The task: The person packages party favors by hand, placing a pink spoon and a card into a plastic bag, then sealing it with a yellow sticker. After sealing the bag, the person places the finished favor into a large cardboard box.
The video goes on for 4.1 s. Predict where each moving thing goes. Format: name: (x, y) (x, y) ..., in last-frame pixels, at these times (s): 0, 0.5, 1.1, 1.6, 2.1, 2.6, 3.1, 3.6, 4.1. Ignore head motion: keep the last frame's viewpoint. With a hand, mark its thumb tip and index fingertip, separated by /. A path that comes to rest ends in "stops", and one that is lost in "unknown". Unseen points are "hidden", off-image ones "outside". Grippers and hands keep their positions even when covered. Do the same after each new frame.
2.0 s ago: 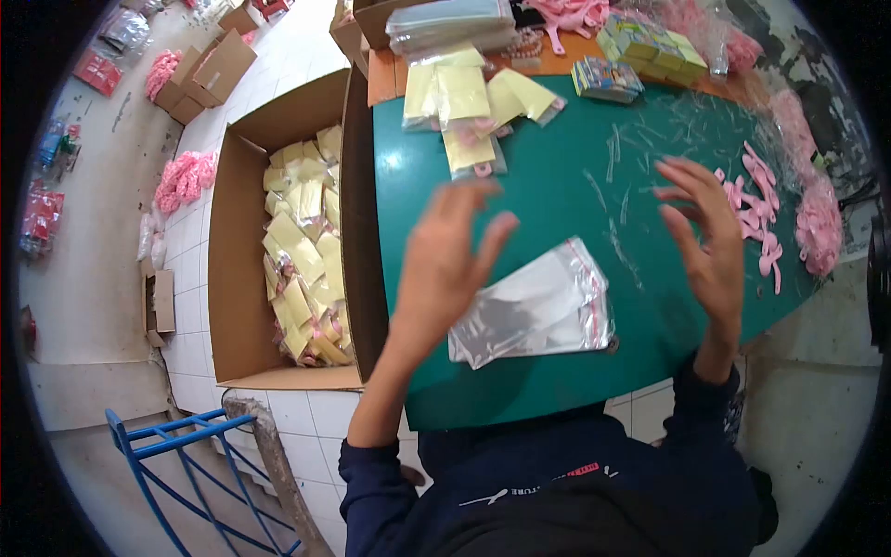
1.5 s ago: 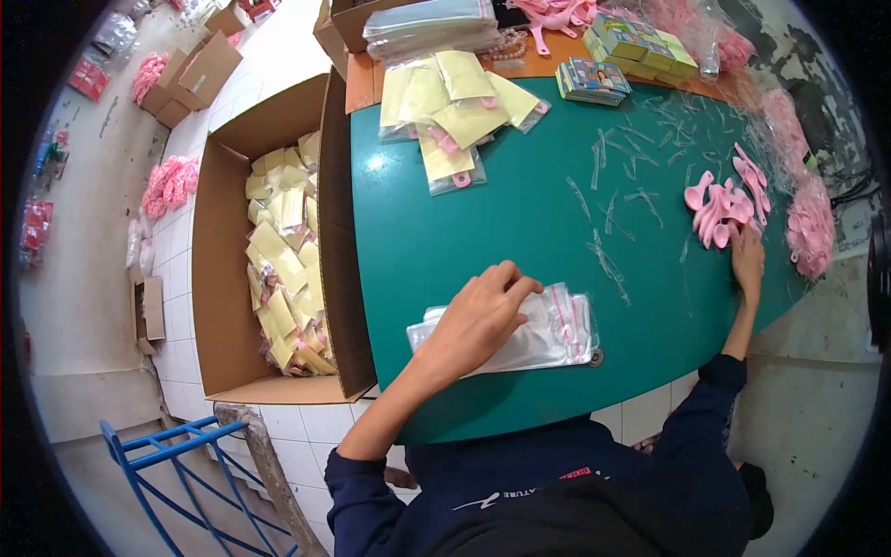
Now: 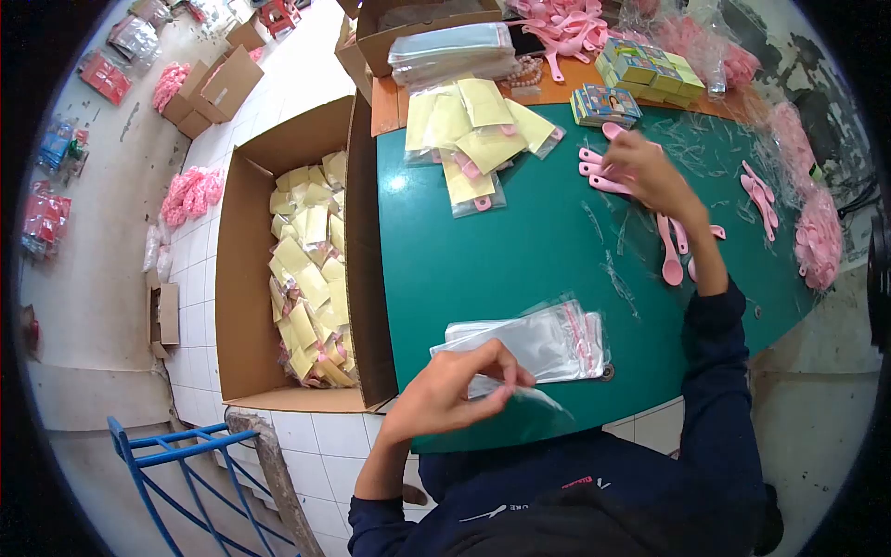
pink plastic spoon: hidden (609, 284) (552, 348) (507, 364) (485, 368) (479, 334) (500, 338) (522, 340) (513, 331)
clear plastic bag: (518, 393) (511, 355) (511, 365) (511, 358) (503, 359) (486, 315) (509, 328) (532, 329) (528, 317)
picture card with yellow back: hidden hidden hidden hidden (607, 100) (566, 226) (556, 291) (546, 311) (528, 303)
left hand: (513, 396)/(507, 382) (511, 352)/(512, 323) (516, 360)/(528, 325) (508, 340)/(522, 338) (466, 344)/(490, 347) (469, 291)/(492, 292) (496, 302)/(504, 304) (533, 320)/(518, 261) (471, 330)/(453, 272)
right hand: (610, 178)/(607, 167) (658, 251)/(660, 234) (586, 323)/(586, 305) (554, 360)/(543, 344) (628, 88)/(637, 97) (610, 206)/(602, 201) (595, 273)/(591, 260) (549, 327)/(548, 305) (549, 304)/(568, 296)

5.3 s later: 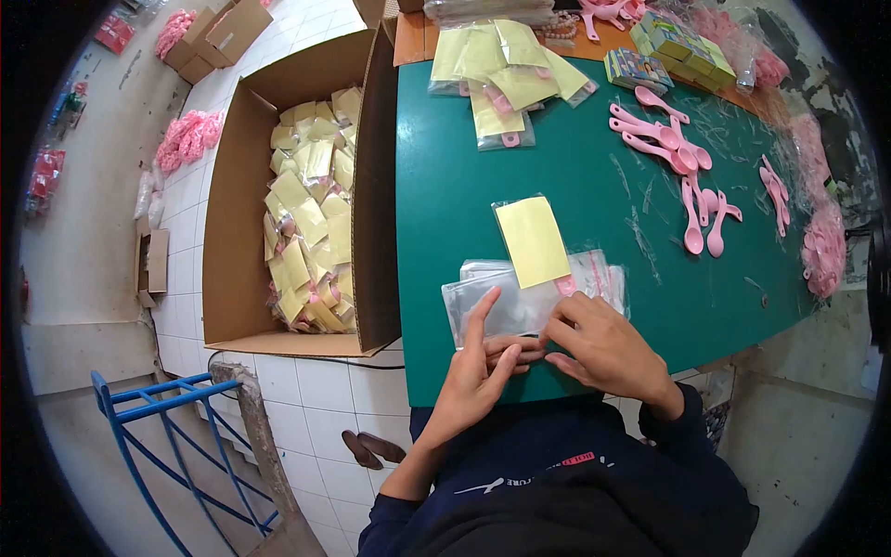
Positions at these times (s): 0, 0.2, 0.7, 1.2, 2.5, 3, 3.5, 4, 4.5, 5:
pink plastic spoon: (564, 284) (563, 291) (557, 299) (562, 306) (567, 291) (564, 296) (560, 293) hidden hidden hidden
clear plastic bag: (536, 260) (535, 267) (532, 268) (532, 276) (534, 261) (530, 265) (524, 264) (502, 72) stops
picture card with yellow back: (532, 242) (531, 248) (529, 251) (529, 261) (531, 254) (528, 256) (522, 256) (502, 65) stops
pink plastic spoon: (691, 219) (691, 219) (691, 219) (691, 219) (691, 219) (691, 219) (691, 219) (695, 224) (723, 221) (676, 210)
clear plastic bag: hidden hidden hidden hidden hidden hidden hidden (555, 285) (530, 288) (537, 278)
left hand: (515, 347)/(493, 292) (516, 347)/(488, 291) (509, 356)/(451, 298) (526, 336)/(494, 275) (521, 315)/(518, 303) (521, 304)/(509, 292) (518, 302)/(507, 264) (557, 267)/(554, 239) (548, 260)/(541, 253) (543, 257)/(539, 251)
right hand: (555, 361)/(554, 340) (550, 360)/(553, 345) (541, 370)/(545, 350) (560, 388)/(557, 374) (579, 304)/(583, 291) (569, 284)/(578, 280) (566, 285)/(563, 254) (701, 212)/(708, 211) (728, 200)/(732, 187) (698, 181)/(700, 170)

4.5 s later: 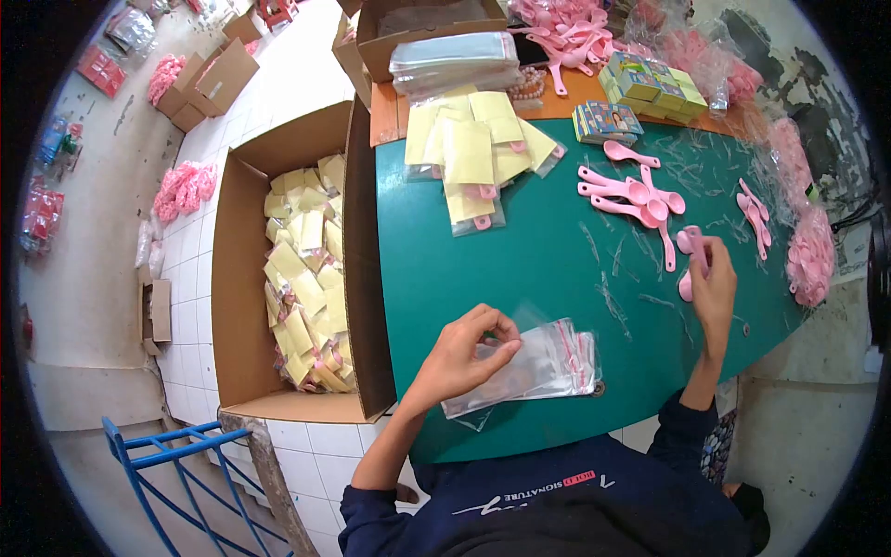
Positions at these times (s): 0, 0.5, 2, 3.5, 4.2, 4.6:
pink plastic spoon: (692, 272) (638, 279) (530, 391) (518, 370) (519, 384) (539, 368)
clear plastic bag: (501, 369) (506, 361) (512, 410) (523, 363) (522, 374) (520, 346)
picture card with yellow back: hidden hidden hidden (558, 348) (523, 366) (509, 334)
left hand: (515, 344)/(510, 337) (509, 343)/(508, 336) (492, 391)/(509, 390) (525, 346)/(533, 321) (481, 390)/(439, 306) (490, 386)/(458, 332)
right hand: (695, 254)/(700, 239) (658, 253)/(661, 240) (715, 196)/(691, 197) (583, 343)/(576, 320) (559, 372)/(577, 363) (543, 388)/(542, 354)

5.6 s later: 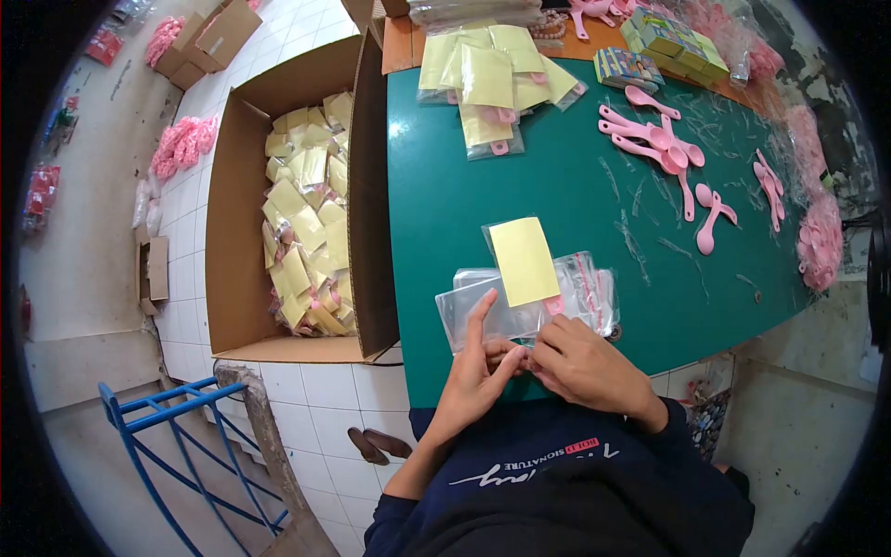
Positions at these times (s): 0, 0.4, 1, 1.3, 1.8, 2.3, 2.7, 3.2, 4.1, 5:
clear plastic bag: (528, 278) (529, 278) (528, 285) (525, 287) (525, 283) (519, 284) (491, 81) stops
picture card with yellow back: (525, 262) (524, 257) (526, 265) (522, 271) (524, 274) (518, 275) (490, 74) stops
pink plastic spoon: (684, 187) (684, 187) (684, 187) (684, 187) (684, 187) (684, 187) (684, 187) (709, 172) (618, 257) (597, 257)
left hand: (520, 352)/(491, 294) (512, 347)/(486, 291) (499, 354)/(508, 333) (506, 347)/(503, 331) (518, 339)/(507, 329) (513, 339)/(504, 302) (499, 177)/(486, 126) (539, 290)/(545, 258) (543, 278)/(554, 258) (527, 277)/(542, 229)
right hand: (539, 374)/(537, 358) (659, 330)/(658, 311) (560, 327)/(559, 316) (559, 338)/(563, 323) (564, 309)/(569, 304) (558, 313)/(554, 280) (686, 173)/(690, 158) (721, 190)/(726, 188) (664, 244)/(666, 235) (644, 239)/(649, 236)

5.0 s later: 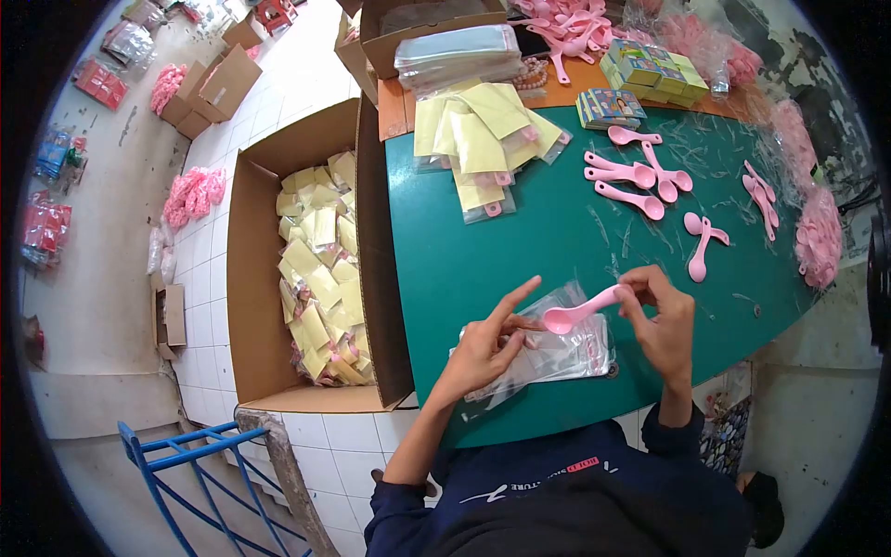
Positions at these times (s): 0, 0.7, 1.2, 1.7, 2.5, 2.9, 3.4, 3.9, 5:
pink plastic spoon: (583, 309) (576, 306) (563, 284) (511, 316) (515, 356) (519, 356) (536, 360) (550, 352) (543, 340)
clear plastic bag: (522, 348) (529, 328) (530, 314) (519, 304) (534, 320) (532, 341) (543, 346) (553, 345) (519, 312)
picture card with yellow back: hidden hidden hidden (608, 106) (618, 236) (592, 294) (571, 328) (549, 335) (520, 298)
left hand: (523, 331)/(533, 287) (526, 332)/(522, 291) (527, 299)/(540, 295) (484, 301)/(513, 306) (507, 315)/(527, 292) (516, 313)/(539, 310) (537, 333)/(547, 319) (525, 369)/(524, 301) (497, 376)/(483, 332)
right hand: (626, 288)/(630, 283) (622, 280)/(635, 268) (587, 277)/(595, 256) (632, 95)/(646, 105) (651, 235)/(654, 220) (629, 283)/(625, 267) (606, 323)/(605, 307) (589, 338)/(604, 327) (526, 391)/(526, 372)

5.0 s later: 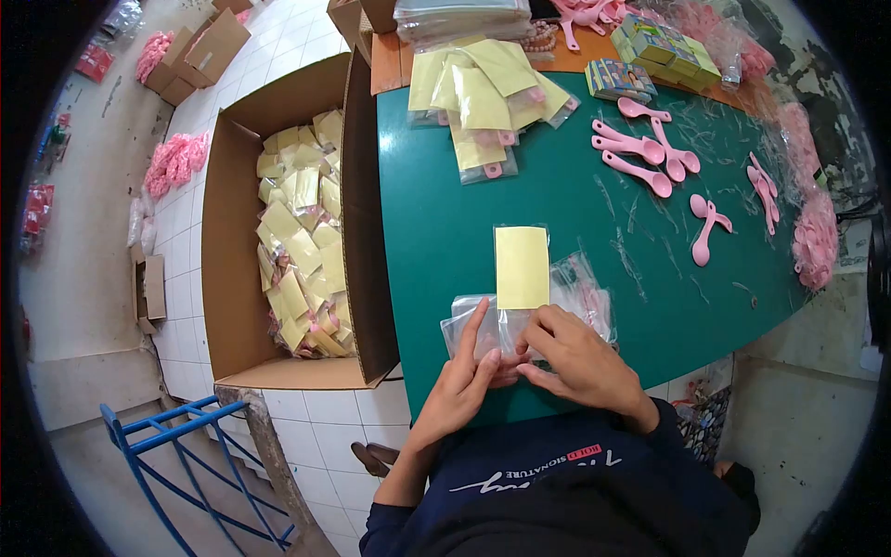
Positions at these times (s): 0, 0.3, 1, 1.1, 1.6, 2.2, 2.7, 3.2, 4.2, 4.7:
pink plastic spoon: (545, 316) (543, 313) (545, 317) (552, 316) (551, 317) (559, 333) (558, 336) (559, 326) (544, 175) (544, 175)
clear plastic bag: (522, 283) (523, 283) (535, 282) (538, 281) (538, 281) (531, 293) (528, 297) (528, 286) (520, 141) (520, 141)
picture card with yellow back: (522, 267) (522, 269) (536, 264) (539, 263) (540, 262) (530, 285) (527, 288) (527, 278) (519, 134) (519, 134)
pink plastic spoon: (639, 173) (639, 173) (639, 173) (639, 173) (639, 173) (639, 173) (639, 173) (639, 173) (713, 193) (628, 258)
left hand: (494, 353)/(479, 304) (497, 357)/(462, 304) (513, 338)/(501, 302) (512, 343)/(512, 315) (514, 359)/(529, 343) (525, 359)/(516, 348) (519, 339)/(506, 331) (523, 341)/(512, 292) (534, 280)/(536, 266) (543, 310)/(537, 292)
right hand: (526, 371)/(527, 350) (523, 380)/(526, 357) (596, 392)/(591, 374) (668, 331)/(666, 311) (560, 350)/(568, 318) (568, 342)/(569, 336) (567, 326)/(572, 319) (571, 318)/(566, 279) (730, 197)/(734, 177) (658, 248)/(655, 233)

